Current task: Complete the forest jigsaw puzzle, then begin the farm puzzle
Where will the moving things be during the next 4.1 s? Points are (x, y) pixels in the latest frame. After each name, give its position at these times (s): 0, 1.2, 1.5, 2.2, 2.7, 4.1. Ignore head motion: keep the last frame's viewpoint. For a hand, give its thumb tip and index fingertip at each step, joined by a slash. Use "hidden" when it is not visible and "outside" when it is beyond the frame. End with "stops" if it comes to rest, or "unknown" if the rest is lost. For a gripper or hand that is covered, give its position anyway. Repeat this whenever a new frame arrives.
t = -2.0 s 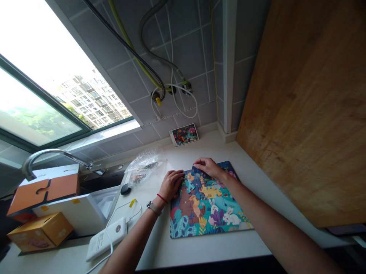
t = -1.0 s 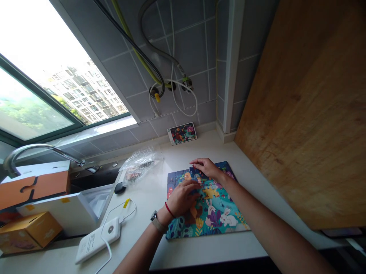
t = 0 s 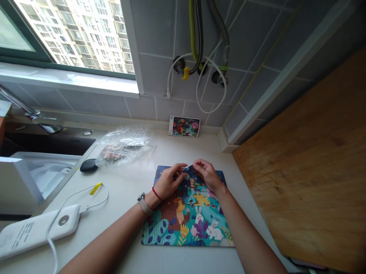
left hand: (185, 174)/(187, 167) (190, 190)/(191, 178) (178, 177)/(187, 176) (192, 199)/(195, 177) (185, 181)/(192, 174) (184, 173)/(186, 169)

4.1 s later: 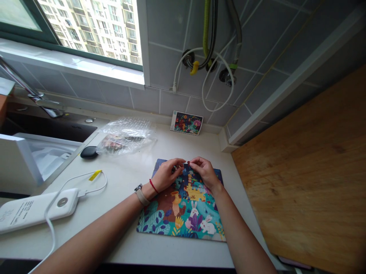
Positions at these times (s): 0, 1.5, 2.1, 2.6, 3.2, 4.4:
left hand: (183, 168)/(185, 164) (186, 184)/(193, 168) (183, 177)/(190, 173) (187, 185)/(190, 175) (185, 180)/(193, 176) (182, 197)/(193, 183)
right hand: (189, 164)/(191, 164) (197, 156)/(195, 161) stops

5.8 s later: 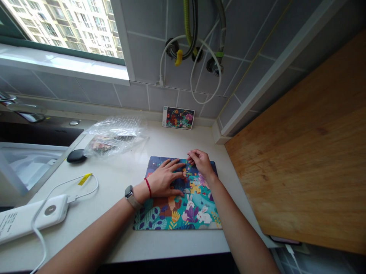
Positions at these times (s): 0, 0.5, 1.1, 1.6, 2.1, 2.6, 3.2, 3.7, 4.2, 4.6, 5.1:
teal puzzle piece: hidden hidden (170, 176) (176, 181) (194, 180) (190, 185) (192, 183) (192, 183) hidden hidden hidden
left hand: (184, 196)/(185, 179) (188, 193)/(189, 168) (173, 182)/(179, 168) (169, 183)/(181, 178) (192, 180)/(198, 181) (191, 195)/(192, 183) (188, 191)/(194, 179) (187, 190)/(193, 179) (203, 216)/(204, 188) (198, 231)/(203, 202) (191, 235)/(201, 206)

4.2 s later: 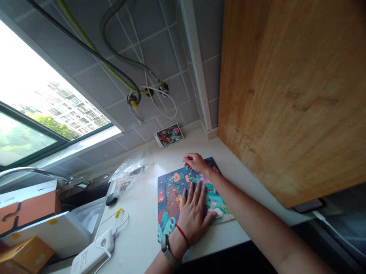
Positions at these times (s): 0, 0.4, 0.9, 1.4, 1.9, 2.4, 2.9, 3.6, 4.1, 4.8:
left hand: (214, 212)/(206, 186) (214, 228)/(208, 199) (205, 234)/(205, 203) (170, 189)/(169, 175) (191, 204)/(186, 183) (181, 200)/(175, 182) stops
right hand: (182, 159)/(184, 162) (182, 158)/(184, 163) (181, 159)/(184, 163) (181, 159)/(184, 163) (181, 159)/(184, 164) (181, 160)/(185, 165) (181, 165)/(183, 168) (194, 187)/(195, 173) (197, 186)/(198, 172) unknown

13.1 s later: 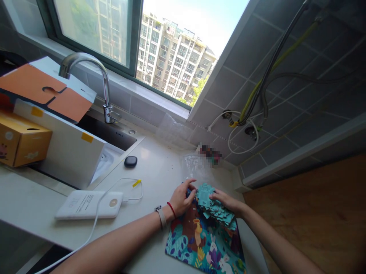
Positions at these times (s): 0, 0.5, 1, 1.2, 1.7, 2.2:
clear plastic bag: (196, 170) (189, 169) (154, 161) stops
stack of teal-backed puzzle pieces: (215, 205) (247, 210) (238, 196) (236, 196) (236, 198) (235, 199)
left hand: (195, 191)/(197, 183) (191, 187)/(183, 166) (188, 182)/(183, 166) (190, 186)/(194, 182) (193, 188)/(195, 191) (192, 189)/(195, 192)
right hand: (209, 195)/(205, 192) (238, 198)/(237, 193) (239, 198)/(238, 189) (238, 201)/(237, 191) (239, 205)/(237, 193) (242, 210)/(236, 196)

